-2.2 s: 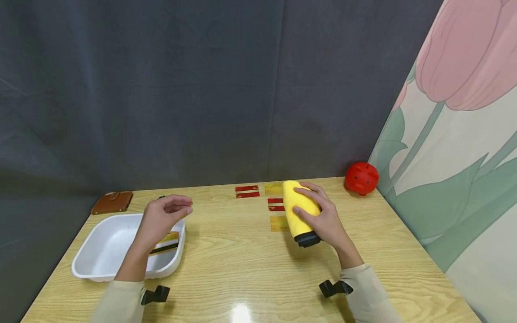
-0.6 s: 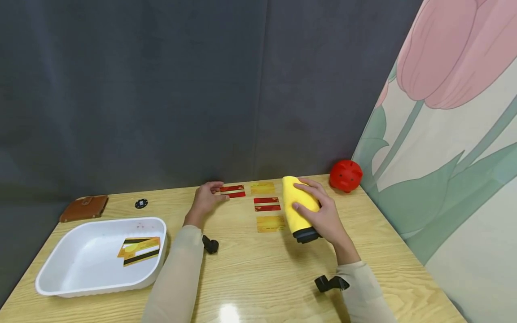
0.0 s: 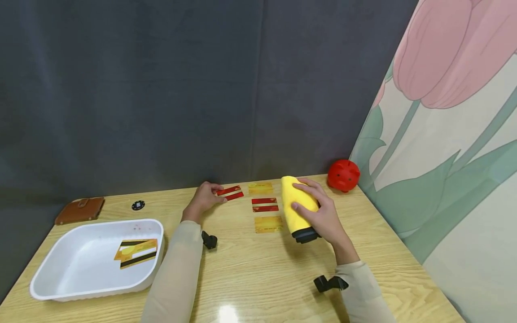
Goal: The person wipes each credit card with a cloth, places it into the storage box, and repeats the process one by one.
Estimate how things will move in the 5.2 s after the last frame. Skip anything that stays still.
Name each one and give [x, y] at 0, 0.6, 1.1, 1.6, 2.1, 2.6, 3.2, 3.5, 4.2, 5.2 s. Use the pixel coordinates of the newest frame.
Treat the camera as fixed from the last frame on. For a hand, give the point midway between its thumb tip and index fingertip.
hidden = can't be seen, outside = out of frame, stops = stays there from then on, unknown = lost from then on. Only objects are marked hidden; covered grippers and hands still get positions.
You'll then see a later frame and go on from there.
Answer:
folded yellow cloth: [299, 209] [299, 209] [296, 210] [291, 212] [278, 218] [265, 228] [260, 230] [271, 222] [283, 215] [283, 215]
red credit card: [230, 193] [230, 193] [236, 196] [236, 202] [239, 208] [239, 212] [236, 212] [239, 210] [240, 205] [234, 205]
left hand: [230, 195] [231, 194] [232, 193] [230, 201] [234, 209] [241, 212] [242, 213] [239, 211] [233, 210] [229, 207]
right hand: [299, 195] [298, 195] [295, 195] [290, 198] [277, 205] [262, 215] [257, 218] [269, 209] [281, 201] [281, 201]

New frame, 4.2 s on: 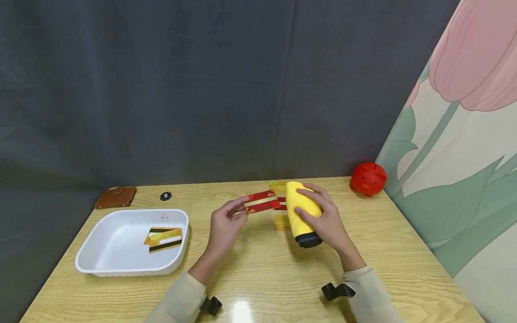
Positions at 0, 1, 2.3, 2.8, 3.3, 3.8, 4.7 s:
folded yellow cloth: [304, 214] [304, 215] [287, 224] [282, 230] [281, 232] [291, 223] [308, 214]
red credit card: [261, 202] [256, 202] [259, 209] [257, 212] [256, 213] [263, 211] [201, 202]
left hand: [254, 206] [250, 203] [260, 208] [262, 209] [264, 210] [265, 209] [193, 199]
right hand: [302, 200] [302, 201] [284, 212] [278, 218] [277, 220] [289, 210] [307, 199]

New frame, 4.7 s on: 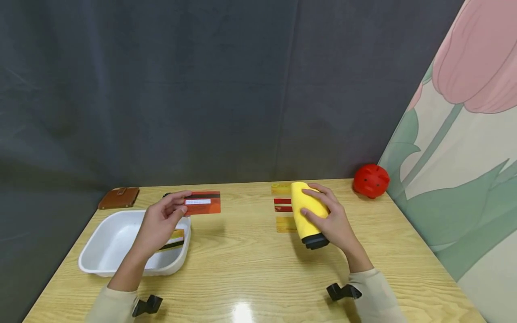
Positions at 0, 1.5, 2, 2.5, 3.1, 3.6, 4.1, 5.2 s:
folded yellow cloth: [309, 215] [311, 215] [311, 215] [311, 216] [312, 215] [313, 214] [329, 209] [354, 206]
red credit card: [203, 203] [170, 227] [171, 228] [172, 230] [170, 240] stops
left hand: [196, 200] [163, 221] [165, 222] [166, 225] [163, 225] [206, 218] [274, 219] [287, 223]
right hand: [309, 201] [310, 201] [310, 202] [310, 201] [310, 201] [313, 200] [330, 194] [355, 190]

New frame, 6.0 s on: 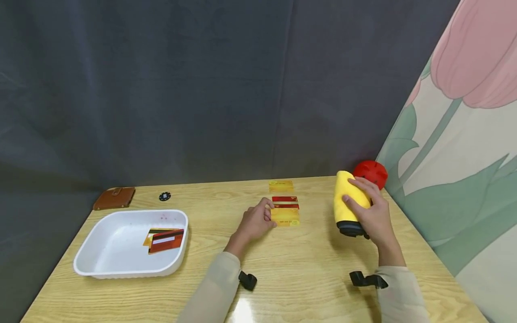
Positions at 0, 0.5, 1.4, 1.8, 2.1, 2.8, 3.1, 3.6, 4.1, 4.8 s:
folded yellow cloth: [351, 204] [348, 204] [320, 208] [308, 211] [297, 212] [277, 224] [270, 231] [279, 222] [299, 212] [301, 211]
yellow credit card: [285, 217] [270, 205] [250, 205] [251, 205] [252, 205] [251, 207] [245, 208] [252, 207] stops
left hand: [281, 215] [266, 204] [245, 207] [246, 208] [247, 208] [252, 208] [254, 208] [254, 208] [248, 207] [248, 207]
right hand: [352, 188] [349, 188] [319, 193] [306, 198] [295, 199] [273, 212] [265, 218] [275, 209] [297, 197] [299, 197]

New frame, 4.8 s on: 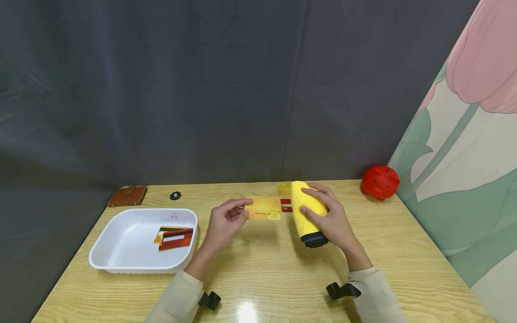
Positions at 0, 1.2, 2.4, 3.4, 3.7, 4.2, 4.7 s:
folded yellow cloth: [309, 214] [309, 214] [309, 215] [307, 215] [295, 222] [285, 229] [285, 229]
yellow credit card: [263, 208] [260, 204] [253, 201] [259, 202] [265, 206] [261, 210] [261, 210]
left hand: [256, 208] [250, 202] [246, 200] [254, 205] [260, 209] [265, 211] [265, 211]
right hand: [308, 199] [308, 200] [308, 200] [306, 201] [294, 208] [281, 216] [280, 216]

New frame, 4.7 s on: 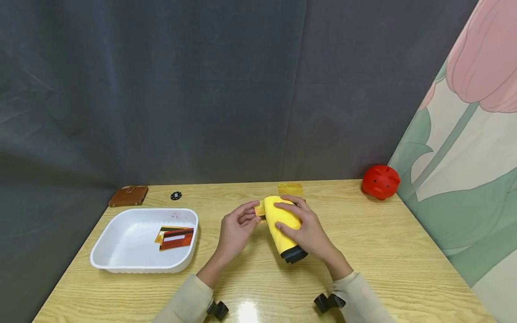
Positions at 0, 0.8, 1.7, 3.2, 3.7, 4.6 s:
folded yellow cloth: [285, 229] [315, 210] [318, 210] [318, 212] [319, 212] [333, 206]
yellow credit card: [261, 210] [241, 200] [170, 216] [178, 229] [178, 233] [181, 242]
left hand: [266, 211] [233, 201] [162, 209] [171, 223] [170, 226] [228, 213]
right hand: [281, 216] [314, 197] [317, 196] [316, 197] [317, 196] [333, 191]

